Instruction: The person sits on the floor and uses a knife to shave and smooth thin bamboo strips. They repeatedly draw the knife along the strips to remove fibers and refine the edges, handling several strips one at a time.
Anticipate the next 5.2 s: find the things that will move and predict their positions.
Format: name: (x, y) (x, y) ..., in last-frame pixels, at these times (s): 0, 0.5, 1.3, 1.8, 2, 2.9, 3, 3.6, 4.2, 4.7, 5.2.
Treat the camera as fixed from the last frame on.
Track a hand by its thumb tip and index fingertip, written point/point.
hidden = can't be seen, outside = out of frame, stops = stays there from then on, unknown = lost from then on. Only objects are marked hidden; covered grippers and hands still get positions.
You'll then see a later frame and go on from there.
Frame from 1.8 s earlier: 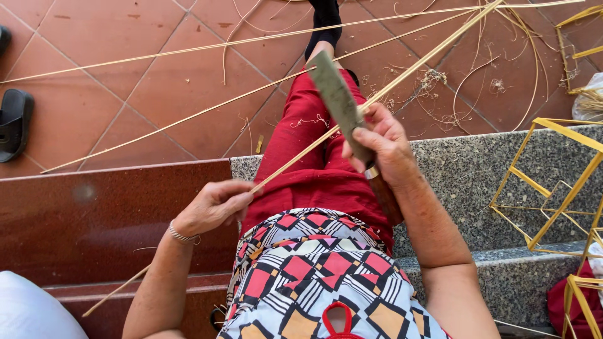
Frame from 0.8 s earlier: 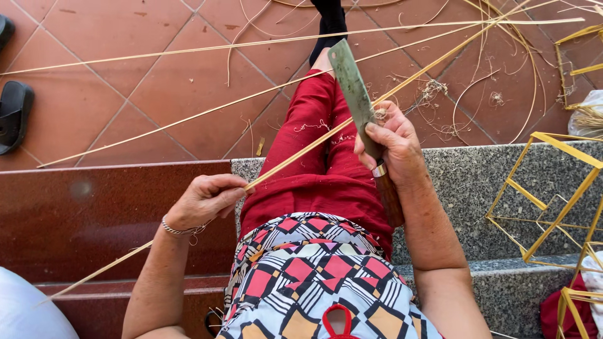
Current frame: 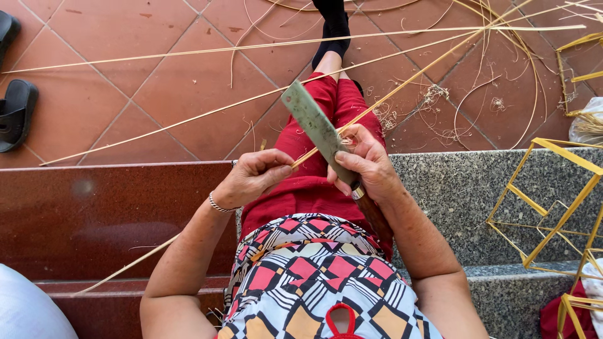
cleaver knife with wooden handle: (337, 156) (384, 129) (380, 138) (381, 141) (385, 140) (399, 140) (406, 139) (497, 137) (361, 150) (460, 138) (326, 170)
long thin bamboo strip: (311, 153) (305, 151) (309, 152) (312, 149) (315, 146) (320, 146) (317, 144) (316, 119) (319, 140) (309, 142) (333, 135)
left hand: (287, 170)/(294, 168) (246, 183)/(253, 183) (270, 174)/(278, 172) (252, 172)/(259, 167) (249, 167)/(255, 165) (251, 168)/(257, 165) (243, 167)/(249, 163) (217, 150)/(220, 146) (306, 141)/(309, 139) (252, 163)/(255, 164) (305, 154)/(310, 145)
right hand: (342, 152)/(340, 134) (390, 123)/(394, 105) (383, 134)/(384, 110) (386, 134)/(381, 120) (390, 136)/(386, 124) (404, 136)/(399, 124) (412, 135)/(405, 125) (517, 125)/(506, 97) (363, 146)/(358, 116) (484, 96)/(474, 74) (324, 162)/(315, 137)

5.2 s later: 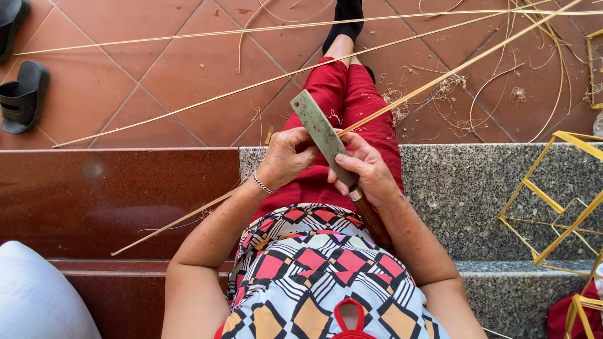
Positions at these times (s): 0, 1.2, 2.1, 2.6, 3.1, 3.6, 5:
cleaver knife with wooden handle: (341, 164) (347, 165) (337, 170) (365, 153) (344, 164) (377, 143) (372, 148)
long thin bamboo strip: (351, 128) (358, 137) (349, 142) (336, 150) (349, 140) (333, 147) (339, 135)
left hand: (320, 146)/(325, 138) (313, 165)/(315, 161) (318, 160)/(324, 150) (300, 170)/(306, 162) (316, 159)/(320, 151) (299, 169)/(302, 163) (288, 152)/(290, 145)
right hand: (339, 155)/(331, 129) (347, 159)/(340, 140) (339, 162)/(331, 148) (366, 145)/(356, 138) (345, 157)/(337, 140) (382, 134)/(377, 126) (376, 142)/(380, 127)

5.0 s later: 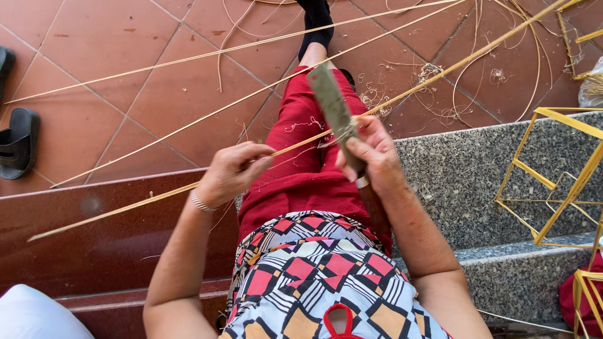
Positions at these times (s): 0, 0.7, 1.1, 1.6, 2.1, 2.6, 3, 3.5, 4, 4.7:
cleaver knife with wooden handle: (350, 146) (377, 138) (355, 146) (409, 131) (437, 141) (362, 137) (372, 125) (412, 116) (485, 120) (394, 135)
long thin bamboo strip: (316, 137) (311, 143) (315, 139) (305, 136) (272, 122) (297, 135) (290, 133) (189, 107) (155, 92) (324, 113)
left hand: (268, 162)/(269, 154) (267, 162)/(266, 161) (281, 154)/(284, 148) (275, 147)/(275, 145) (274, 125)/(268, 126) (284, 138)/(279, 127) (247, 136)/(261, 130) (189, 82)/(205, 78) (150, 63)/(163, 61) (308, 98)/(324, 113)
right hand: (352, 140)/(354, 124) (384, 127)/(384, 111) (358, 138)/(359, 123) (416, 117)/(406, 103) (450, 131)/(438, 102) (363, 123)/(354, 98) (378, 114)/(369, 83) (417, 109)/(421, 91) (463, 135)/(502, 103) (406, 134)/(389, 104)

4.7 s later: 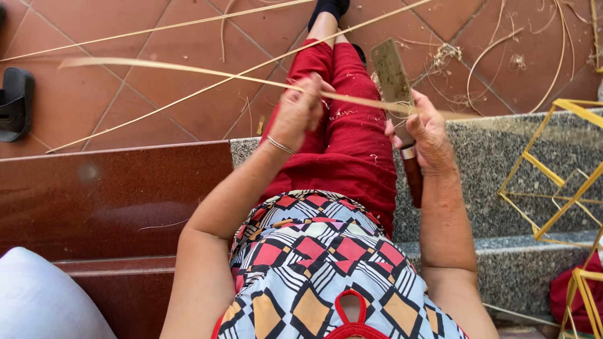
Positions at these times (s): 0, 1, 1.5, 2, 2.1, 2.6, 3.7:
cleaver knife with wooden handle: (401, 121) (399, 111) (354, 142) (386, 169) (404, 163) (402, 150) (325, 144)
long thin bamboo strip: (330, 95) (344, 100) (339, 20) outside outside (100, 107) (344, 102)
left hand: (314, 79)/(329, 95) (236, 91)/(241, 82) (178, 0)/outside outside outside (250, 17)/(261, 17) (270, 152)/(275, 158)
right hand: (414, 119)/(397, 89) (416, 97)/(393, 84) (353, 130)/(342, 118) (392, 163)/(380, 142) (411, 153)/(402, 134) (407, 136)/(399, 116) (325, 130)/(315, 122)

